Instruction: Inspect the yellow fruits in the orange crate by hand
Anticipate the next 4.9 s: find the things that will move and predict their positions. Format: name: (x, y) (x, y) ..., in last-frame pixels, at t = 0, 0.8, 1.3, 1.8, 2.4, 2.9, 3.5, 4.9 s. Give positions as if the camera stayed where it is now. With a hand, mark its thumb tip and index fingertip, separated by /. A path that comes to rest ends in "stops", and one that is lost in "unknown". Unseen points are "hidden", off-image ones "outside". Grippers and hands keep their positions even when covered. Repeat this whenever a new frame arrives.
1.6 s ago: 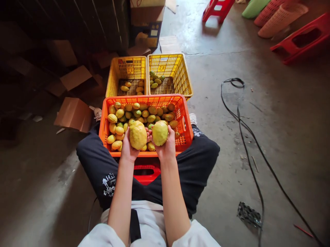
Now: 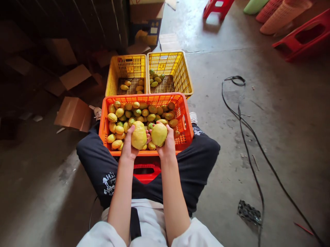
right hand: (166, 122)/(158, 122) (161, 123)/(155, 127) (163, 122)/(155, 125) (163, 123)/(155, 124) (165, 123)/(157, 124) (168, 122)/(159, 125) (166, 123)/(158, 123) (156, 124)/(157, 125)

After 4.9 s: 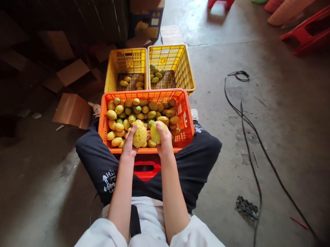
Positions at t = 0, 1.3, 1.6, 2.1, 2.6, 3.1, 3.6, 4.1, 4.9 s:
left hand: (136, 120)/(139, 123) (134, 122)/(139, 121) (134, 123)/(140, 120) (131, 125)/(140, 124) (132, 123)/(138, 123) (133, 126)/(142, 122) (134, 121)/(140, 124) (134, 126)/(143, 122) (140, 123)/(142, 122)
right hand: (156, 122)/(157, 122) (156, 122)/(158, 121) (158, 121)/(158, 121) (164, 119)/(156, 120) (157, 122)/(157, 121) (163, 120)/(156, 123) (167, 118)/(158, 123) (161, 123)/(158, 123) (161, 120)/(159, 124)

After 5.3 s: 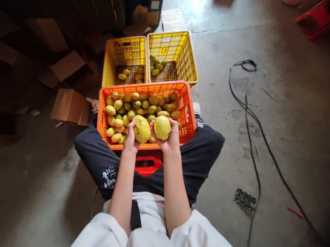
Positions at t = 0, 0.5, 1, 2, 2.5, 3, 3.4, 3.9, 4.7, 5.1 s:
right hand: (167, 115)/(159, 117) (165, 116)/(156, 118) (158, 119)/(159, 117) (163, 115)/(158, 120) (160, 116)/(158, 119) (164, 115)/(156, 120) (164, 116)/(158, 118) (159, 118)/(159, 119) (163, 118)/(159, 117) (162, 116)/(158, 120)

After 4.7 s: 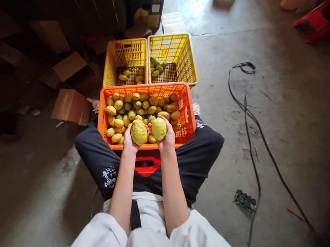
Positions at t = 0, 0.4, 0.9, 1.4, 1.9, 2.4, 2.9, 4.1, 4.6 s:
right hand: (163, 118)/(159, 117) (163, 116)/(158, 120) (160, 118)/(157, 119) (161, 117)/(155, 119) (155, 119)/(155, 119) (155, 119)/(154, 121) (166, 118)/(156, 120) (158, 118)/(156, 119) (160, 116)/(158, 120)

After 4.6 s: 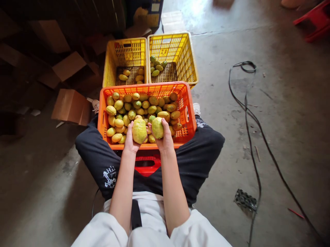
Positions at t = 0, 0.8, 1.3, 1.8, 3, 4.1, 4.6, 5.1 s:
left hand: (133, 119)/(142, 120) (133, 123)/(142, 121) (137, 119)/(139, 122) (133, 120)/(141, 121) (136, 122)/(142, 121) (133, 123)/(139, 121) (142, 122)/(140, 122) (136, 120)/(142, 121)

